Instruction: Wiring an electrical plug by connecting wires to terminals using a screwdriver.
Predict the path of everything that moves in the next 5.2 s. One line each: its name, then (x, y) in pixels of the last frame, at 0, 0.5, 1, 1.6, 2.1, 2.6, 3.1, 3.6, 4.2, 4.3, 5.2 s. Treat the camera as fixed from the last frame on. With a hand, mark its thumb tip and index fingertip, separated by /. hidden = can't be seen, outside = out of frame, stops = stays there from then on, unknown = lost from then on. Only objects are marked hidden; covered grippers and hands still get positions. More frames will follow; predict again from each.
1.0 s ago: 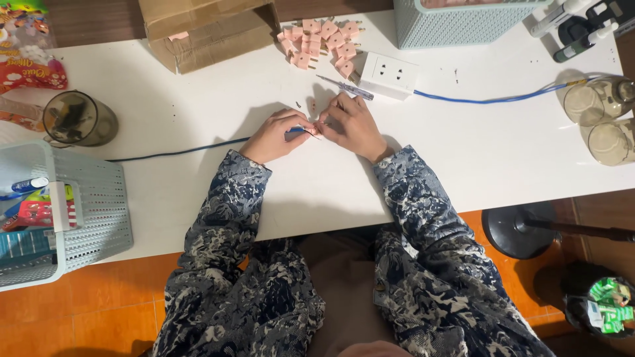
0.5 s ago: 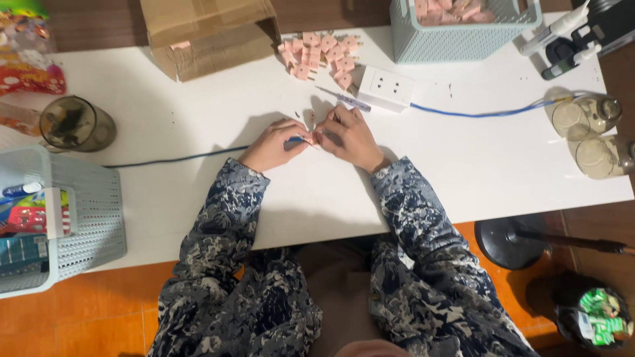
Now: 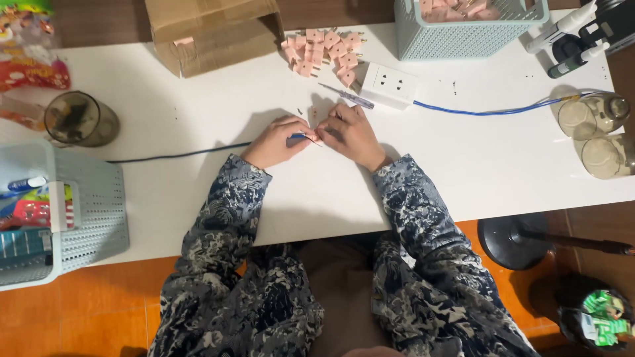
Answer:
right hand: (318, 133)/(321, 127) (317, 131)/(322, 125) (318, 133)/(321, 127) (319, 133)/(321, 126) (319, 132)/(322, 126) (320, 133)/(323, 126) (317, 129)/(323, 123) (326, 137)/(327, 128) (323, 143)/(329, 138) (324, 144)/(329, 138) (319, 138)/(320, 133)

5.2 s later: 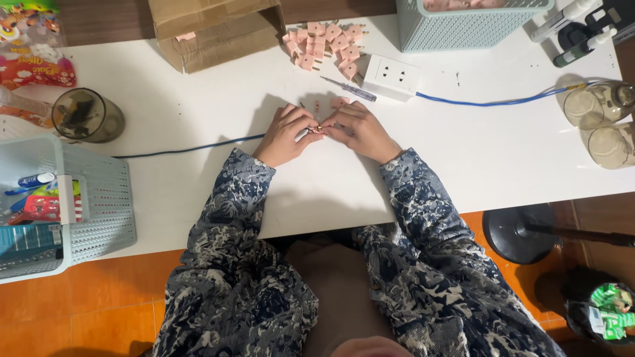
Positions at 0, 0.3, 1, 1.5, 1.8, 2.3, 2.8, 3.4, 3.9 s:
left hand: (323, 135)/(315, 129) (322, 134)/(314, 129) (316, 123)/(317, 126) (316, 133)/(316, 127) stops

